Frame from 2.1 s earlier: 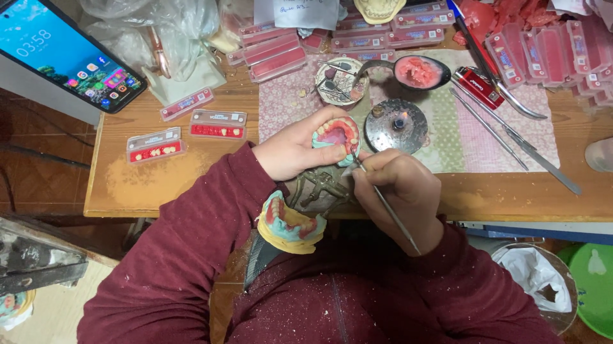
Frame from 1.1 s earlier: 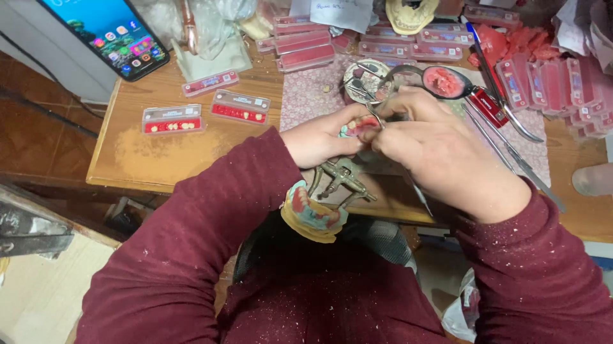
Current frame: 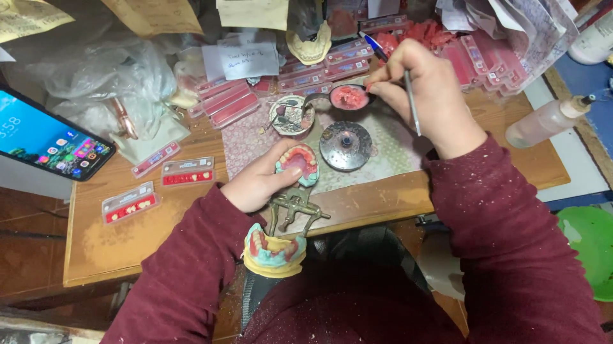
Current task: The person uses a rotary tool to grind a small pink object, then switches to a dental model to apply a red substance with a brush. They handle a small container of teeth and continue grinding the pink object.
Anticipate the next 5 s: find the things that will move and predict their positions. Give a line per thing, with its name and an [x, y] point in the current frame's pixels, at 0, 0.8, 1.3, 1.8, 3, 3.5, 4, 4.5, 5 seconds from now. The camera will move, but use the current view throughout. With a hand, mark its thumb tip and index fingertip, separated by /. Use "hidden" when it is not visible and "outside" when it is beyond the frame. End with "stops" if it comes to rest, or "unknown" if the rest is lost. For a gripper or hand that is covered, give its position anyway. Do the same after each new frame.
dental articulator with denture models: [289, 207] [291, 209] [278, 173] [281, 163] [297, 163] stops
metal wax carving tool: [411, 100] [435, 91] [403, 144] [392, 152] [391, 163] stops
left hand: [300, 171]/[309, 151] [302, 172]/[309, 151] [263, 144]/[253, 113] [276, 141]/[264, 111] [72, 262]/[81, 280] [116, 219]/[103, 205] [137, 210]/[134, 207] [133, 221]/[134, 211] [154, 222]/[141, 216]
right hand: [373, 84]/[399, 76] [438, 76]/[437, 50] [402, 148]/[406, 138] [393, 156]/[392, 145] [331, 239]/[326, 231] [149, 289]/[156, 243] [151, 283]/[162, 241] stops

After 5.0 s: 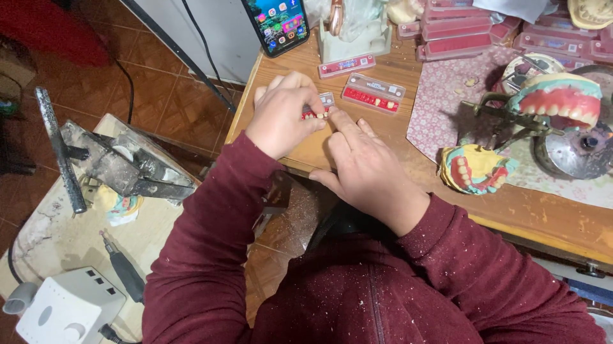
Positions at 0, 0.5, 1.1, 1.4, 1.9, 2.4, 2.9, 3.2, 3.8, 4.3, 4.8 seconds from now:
small artificial tooth: [321, 116] [308, 177] [288, 266] [238, 295] [161, 341] hidden hidden hidden hidden [138, 313] [141, 331]
rotary grinding handpiece: [125, 269] [125, 269] [125, 269] [125, 269] [125, 269] [102, 271] [179, 282] [202, 236] [209, 241] [189, 274] [203, 281]
left hand: [323, 125]/[316, 114] [327, 130]/[318, 123] [286, 276]/[279, 274] [249, 323]/[244, 316] outside/[153, 343] [107, 293]/[111, 294] [145, 342]/[145, 333] [97, 314]/[104, 304] [92, 297]/[87, 292] [140, 316]/[130, 315] [145, 331]/[131, 330]
right hand: [313, 178]/[336, 149] [320, 164]/[336, 143] [291, 261]/[288, 264] [265, 304]/[257, 302] [173, 338]/[164, 333] [202, 261]/[177, 256] [133, 298]/[134, 301] [150, 262]/[165, 271] [162, 253]/[168, 267] [147, 321]/[143, 315] [150, 341]/[165, 315]

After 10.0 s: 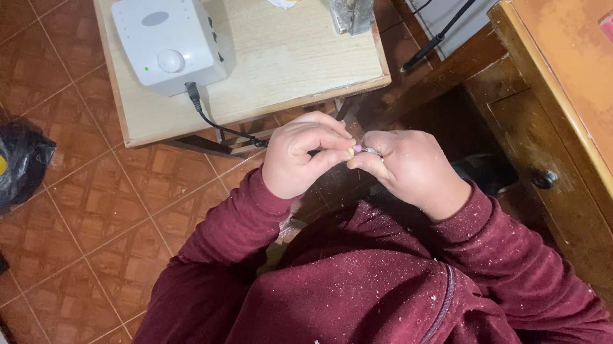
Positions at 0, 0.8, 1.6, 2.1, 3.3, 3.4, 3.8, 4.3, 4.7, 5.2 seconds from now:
right hand: [351, 163]/[371, 157] [350, 159]/[369, 157] [350, 155]/[362, 155] [351, 158]/[358, 156] [352, 156]/[373, 155] stops

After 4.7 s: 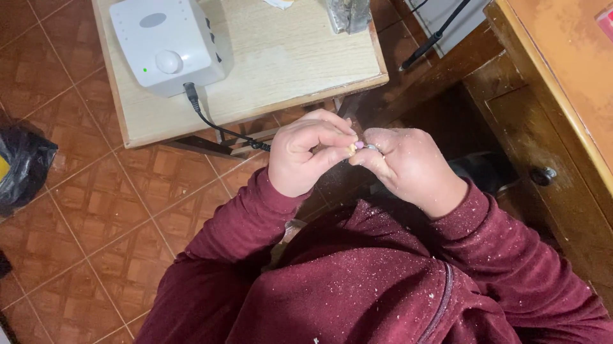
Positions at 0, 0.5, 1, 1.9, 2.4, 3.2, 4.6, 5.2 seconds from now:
small artificial tooth: [352, 148] [354, 146] [355, 147] [352, 146] [354, 144] [354, 144] [355, 140] [365, 141]
rotary grinding handpiece: [374, 148] [374, 149] [376, 146] [374, 149] [375, 146] [375, 148] [396, 142] [408, 151]
left hand: [351, 150]/[351, 143] [352, 149]/[351, 143] [354, 149]/[354, 140] [349, 147]/[348, 141] [351, 147]/[350, 139] [352, 145]/[349, 137] [354, 142]/[350, 132] [359, 152]/[367, 139]
right hand: [351, 159]/[368, 154] [353, 156]/[369, 155] [355, 155]/[380, 152] [353, 156]/[375, 153] [354, 153]/[370, 153] [355, 152]/[372, 151] [366, 142]/[373, 144] [370, 144]/[365, 150]

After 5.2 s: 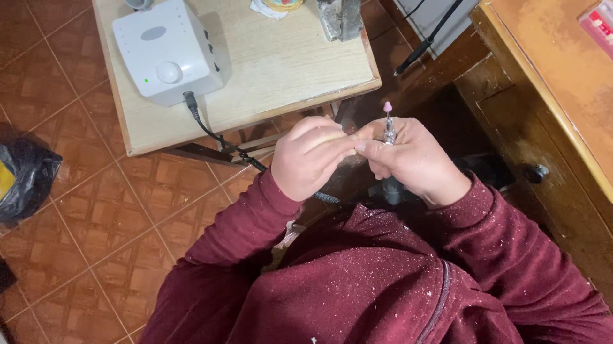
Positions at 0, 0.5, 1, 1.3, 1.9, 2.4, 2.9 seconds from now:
rotary grinding handpiece: [391, 148] [391, 139] [408, 141] [412, 132] [305, 93] [237, 48] [317, 103]
left hand: [348, 152]/[354, 139] [352, 150]/[357, 136] [226, 73]/[223, 76] [220, 78]/[224, 75] [319, 142]/[317, 137] [249, 82]/[246, 79] [503, 124]/[500, 117]
right hand: [358, 144]/[353, 150] [363, 143]/[362, 150] [370, 135]/[391, 121] [370, 125]/[398, 115] [343, 122]/[396, 38] [403, 172]/[404, 117] outside

